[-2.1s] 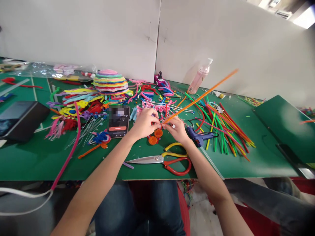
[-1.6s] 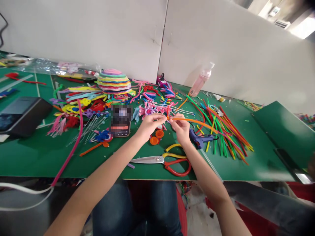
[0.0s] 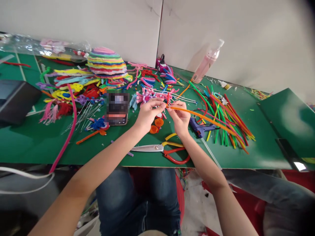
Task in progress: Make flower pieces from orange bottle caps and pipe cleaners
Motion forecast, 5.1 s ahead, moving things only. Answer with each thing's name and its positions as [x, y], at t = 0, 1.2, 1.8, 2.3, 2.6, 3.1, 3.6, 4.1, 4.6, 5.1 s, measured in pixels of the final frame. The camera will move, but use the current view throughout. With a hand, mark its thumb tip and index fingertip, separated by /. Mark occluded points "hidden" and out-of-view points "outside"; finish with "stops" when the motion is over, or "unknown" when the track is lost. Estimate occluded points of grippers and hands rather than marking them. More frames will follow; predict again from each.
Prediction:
orange pipe cleaner: [204, 117] [206, 124] [213, 119] [214, 100] [202, 119] [198, 115] [198, 115] [208, 114] [202, 103] [192, 111]
left hand: [167, 104]/[166, 105] [167, 105]/[166, 103] [165, 104]/[164, 107] [164, 106]/[164, 109] [169, 105]/[169, 103] [164, 105]/[164, 107] [166, 104]/[167, 105] [164, 105]/[164, 106] [162, 112]/[164, 116] [169, 106]/[170, 105]
right hand: [169, 108]/[166, 107] [172, 107]/[171, 107] [167, 108]/[166, 109] [168, 108]/[167, 110] [172, 106]/[170, 106] [168, 107]/[167, 108] [171, 105]/[169, 108] [169, 107]/[168, 108] [166, 112]/[165, 114] [171, 107]/[168, 109]

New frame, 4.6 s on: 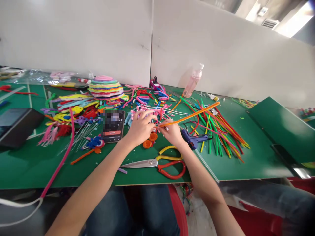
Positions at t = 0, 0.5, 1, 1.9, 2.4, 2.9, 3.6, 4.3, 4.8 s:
orange pipe cleaner: [190, 117] [180, 125] [186, 130] [179, 109] [185, 122] [177, 113] [186, 135] [179, 126] [184, 127]
left hand: [154, 127]/[156, 131] [158, 122]/[160, 121] [154, 121]/[154, 122] [157, 123]/[158, 125] [156, 122]/[156, 123] [154, 128]/[156, 132] [156, 121]/[157, 122] [153, 128]/[152, 133] [158, 122]/[159, 122]

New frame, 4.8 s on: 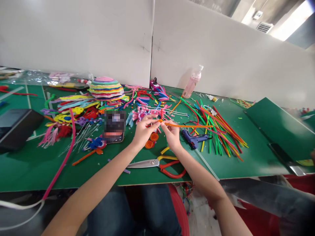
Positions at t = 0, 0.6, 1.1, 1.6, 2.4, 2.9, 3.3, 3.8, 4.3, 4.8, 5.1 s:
orange pipe cleaner: [185, 127] [182, 123] [181, 117] [182, 120] [182, 118] [179, 122] [172, 123] [179, 122] [175, 119] [166, 117] [168, 117]
left hand: [160, 122]/[160, 122] [156, 124]/[156, 127] [159, 122]/[159, 122] [158, 121]/[156, 123] [158, 123]/[158, 124] [157, 120]/[156, 123] [156, 127]/[154, 131] [159, 121]/[159, 122] [156, 120]/[155, 122] [156, 129]/[154, 133] [156, 130]/[153, 132]
right hand: [161, 123]/[160, 124] [158, 125]/[158, 127] [162, 122]/[160, 126] [160, 123]/[158, 126] [160, 122]/[158, 124] [160, 122]/[158, 124] [156, 128]/[155, 128] [160, 122]/[159, 124] [161, 121]/[161, 129] [156, 131]/[158, 133] [157, 129]/[158, 132]

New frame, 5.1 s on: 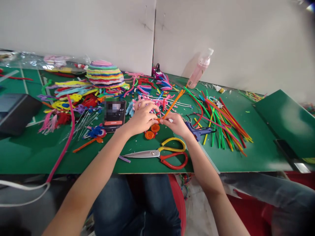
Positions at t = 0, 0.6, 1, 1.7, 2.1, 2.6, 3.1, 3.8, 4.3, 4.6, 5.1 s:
orange pipe cleaner: [171, 108] [179, 107] [176, 113] [167, 110] [176, 110] [173, 110] [176, 107] [172, 110] [173, 111] [173, 112] [168, 114]
left hand: [158, 120]/[155, 123] [160, 112]/[160, 114] [157, 110]/[157, 112] [158, 119]/[157, 122] [160, 111]/[161, 112] [159, 115]/[157, 118] [160, 111]/[160, 114] [159, 112]/[160, 113] [160, 109]/[159, 113] [161, 112]/[162, 110] [160, 117]/[157, 120]
right hand: [159, 120]/[160, 123] [162, 113]/[163, 120] [161, 113]/[160, 118] [158, 120]/[161, 125] [161, 114]/[160, 119] [161, 116]/[162, 120] [164, 112]/[166, 119] [161, 114]/[162, 120] [161, 114]/[160, 116] [161, 113]/[159, 115] [159, 116]/[159, 121]

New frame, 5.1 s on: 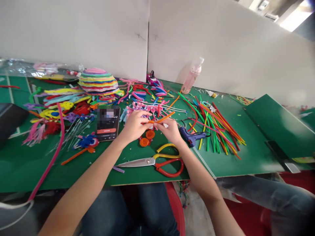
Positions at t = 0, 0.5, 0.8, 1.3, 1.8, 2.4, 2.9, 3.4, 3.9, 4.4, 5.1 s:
orange pipe cleaner: [162, 119] [166, 117] [165, 118] [162, 118] [164, 118] [160, 121] [158, 124] [156, 123] [159, 118] [158, 121] [154, 118]
left hand: [154, 122]/[152, 125] [158, 119]/[157, 118] [155, 119]/[156, 118] [156, 121]/[154, 125] [157, 121]/[155, 122] [154, 120]/[151, 124] [155, 127]/[151, 129] [153, 119]/[151, 124] [154, 118]/[152, 120] [154, 118]/[154, 120] [154, 116]/[154, 118]
right hand: [154, 122]/[154, 126] [158, 118]/[157, 120] [155, 119]/[154, 123] [154, 121]/[155, 123] [157, 119]/[156, 122] [153, 122]/[154, 125] [151, 129]/[152, 129] [150, 125]/[152, 128] [155, 119]/[155, 122] [152, 123]/[153, 124] [153, 121]/[153, 122]

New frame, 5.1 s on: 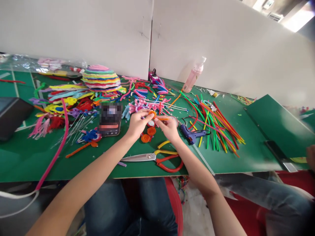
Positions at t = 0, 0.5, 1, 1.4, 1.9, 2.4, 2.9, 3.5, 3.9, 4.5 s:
orange pipe cleaner: [156, 116] [156, 121] [155, 114] [155, 113] [154, 115] [151, 115] [149, 114] [153, 118] [154, 124] [156, 115]
left hand: [155, 114]/[155, 115] [155, 122]/[151, 125] [157, 115]/[158, 114] [156, 114]/[157, 114] [155, 113]/[154, 112] [153, 113]/[151, 114] [151, 110]/[149, 112] [154, 117]/[153, 118] [155, 126]/[152, 129] [158, 116]/[157, 116]
right hand: [154, 118]/[154, 120] [154, 122]/[157, 126] [156, 117]/[156, 120] [157, 117]/[156, 119] [155, 117]/[155, 120] [155, 118]/[156, 121] [155, 118]/[155, 121] [157, 117]/[158, 120] [153, 124]/[155, 127] [160, 115]/[162, 121]

